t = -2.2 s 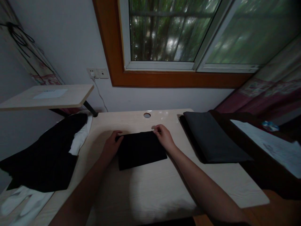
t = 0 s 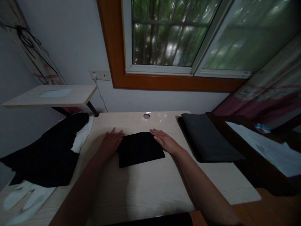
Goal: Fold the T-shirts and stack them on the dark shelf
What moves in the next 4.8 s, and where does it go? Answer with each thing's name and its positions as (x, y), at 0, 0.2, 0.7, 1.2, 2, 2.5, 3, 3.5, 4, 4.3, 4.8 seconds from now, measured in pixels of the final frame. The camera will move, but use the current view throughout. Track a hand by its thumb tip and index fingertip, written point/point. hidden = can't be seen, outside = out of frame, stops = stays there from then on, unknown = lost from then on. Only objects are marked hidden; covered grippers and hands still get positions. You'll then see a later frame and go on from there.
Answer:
black T-shirt with white and yellow print: (141, 149) (141, 149) (141, 149) (141, 149) (140, 147) (138, 143) (137, 142) (135, 141) (134, 138) (136, 138) (139, 141)
left hand: (121, 139)/(124, 134) (115, 136)/(118, 132) (124, 141)/(129, 135) (118, 136)/(121, 133) (141, 165)/(146, 154) (135, 154)/(144, 147) (140, 152)/(146, 146) (137, 150)/(143, 144) (129, 146)/(133, 140) (125, 143)/(128, 138) (125, 139)/(127, 136)
right hand: (155, 138)/(150, 132) (158, 135)/(153, 131) (154, 140)/(148, 136) (158, 136)/(153, 134) (150, 141)/(144, 137) (150, 139)/(146, 134) (151, 138)/(146, 133) (152, 137)/(147, 134) (160, 138)/(149, 138) (157, 153)/(148, 133) (147, 148)/(143, 143)

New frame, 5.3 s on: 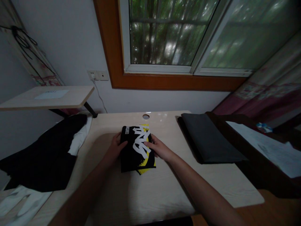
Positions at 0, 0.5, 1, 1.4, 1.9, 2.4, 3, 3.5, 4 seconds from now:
black T-shirt with white and yellow print: (137, 149) (136, 151) (136, 152) (135, 150) (133, 148) (133, 148) (133, 149) (137, 160) (140, 157)
left hand: (127, 140)/(120, 133) (124, 142)/(123, 133) (132, 149)/(134, 139) (125, 143)/(127, 135) (120, 141)/(121, 133) (119, 140)/(120, 132) (121, 141)/(123, 136) (124, 143)/(123, 146) (130, 146)/(132, 137)
right hand: (144, 143)/(143, 137) (150, 140)/(151, 131) (141, 145)/(138, 136) (149, 137)/(146, 129) (140, 162)/(134, 147) (146, 147)/(142, 138) (149, 143)/(146, 134) (149, 144)/(146, 135) (151, 140)/(149, 132)

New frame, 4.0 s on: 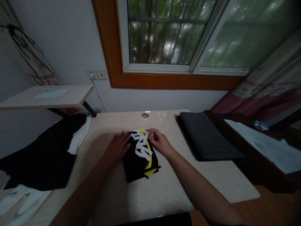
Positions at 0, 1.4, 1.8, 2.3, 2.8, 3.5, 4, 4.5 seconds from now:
left hand: (130, 145)/(132, 136) (129, 141)/(129, 132) (127, 140)/(127, 132) (126, 140)/(128, 132) (126, 140)/(128, 132) (119, 138)/(118, 132) (125, 142)/(128, 134) (126, 142)/(129, 134)
right hand: (150, 139)/(148, 131) (150, 136)/(147, 133) (136, 145)/(132, 136) (141, 133)/(140, 126) (135, 158)/(134, 144) (155, 174)/(150, 155) (142, 154)/(138, 142) (134, 141)/(134, 131)

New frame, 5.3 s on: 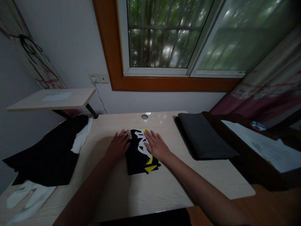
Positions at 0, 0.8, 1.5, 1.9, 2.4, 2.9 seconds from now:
black T-shirt with white and yellow print: (142, 152) (140, 143) (138, 145) (136, 147) (133, 154) (133, 152)
left hand: (129, 144)/(132, 136) (134, 159)/(135, 166) (124, 141)/(125, 133) (125, 138)/(119, 131) (125, 137)/(113, 129) (122, 139)/(114, 127)
right hand: (145, 144)/(144, 134) (146, 135)/(146, 128) (145, 137)/(146, 130) (143, 139)/(144, 131) (138, 145)/(137, 135) (139, 140)/(138, 132)

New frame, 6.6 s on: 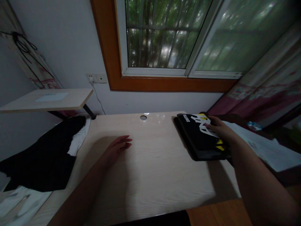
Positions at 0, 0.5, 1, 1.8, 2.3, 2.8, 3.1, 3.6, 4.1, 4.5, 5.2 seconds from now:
plain black garment: (45, 158) (45, 158) (45, 158) (45, 158) (45, 158) (45, 158) (45, 158) (45, 158) (44, 155) (45, 156) (92, 144)
left hand: (125, 144)/(127, 137) (124, 144)/(128, 137) (125, 144)/(128, 138) (126, 145)/(129, 139) (126, 145)/(130, 140) (126, 145)/(129, 140) (126, 145)/(129, 140) (101, 134)/(102, 130) (64, 141)/(49, 136) (58, 142)/(50, 141) (100, 138)/(103, 135)

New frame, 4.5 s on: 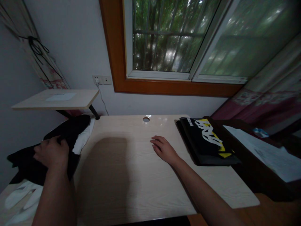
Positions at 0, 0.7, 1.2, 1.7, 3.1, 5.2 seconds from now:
plain black garment: (52, 153) (96, 143) (122, 150) (145, 145) (133, 141) (148, 139)
left hand: (64, 139)/(57, 138) (104, 138)/(106, 135) (130, 150)/(135, 146) (123, 145)/(127, 140) (117, 142)/(118, 140) (122, 141)/(123, 139)
right hand: (154, 146)/(150, 142) (154, 145)/(149, 141) (152, 153)/(144, 147) (168, 136)/(168, 130) (164, 144)/(157, 138) (171, 137)/(172, 144)

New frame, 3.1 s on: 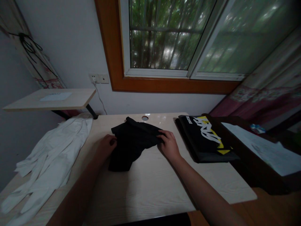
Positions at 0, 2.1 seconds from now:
plain black garment: (133, 141) (147, 138)
right hand: (163, 143)/(156, 137) (171, 135)/(171, 142)

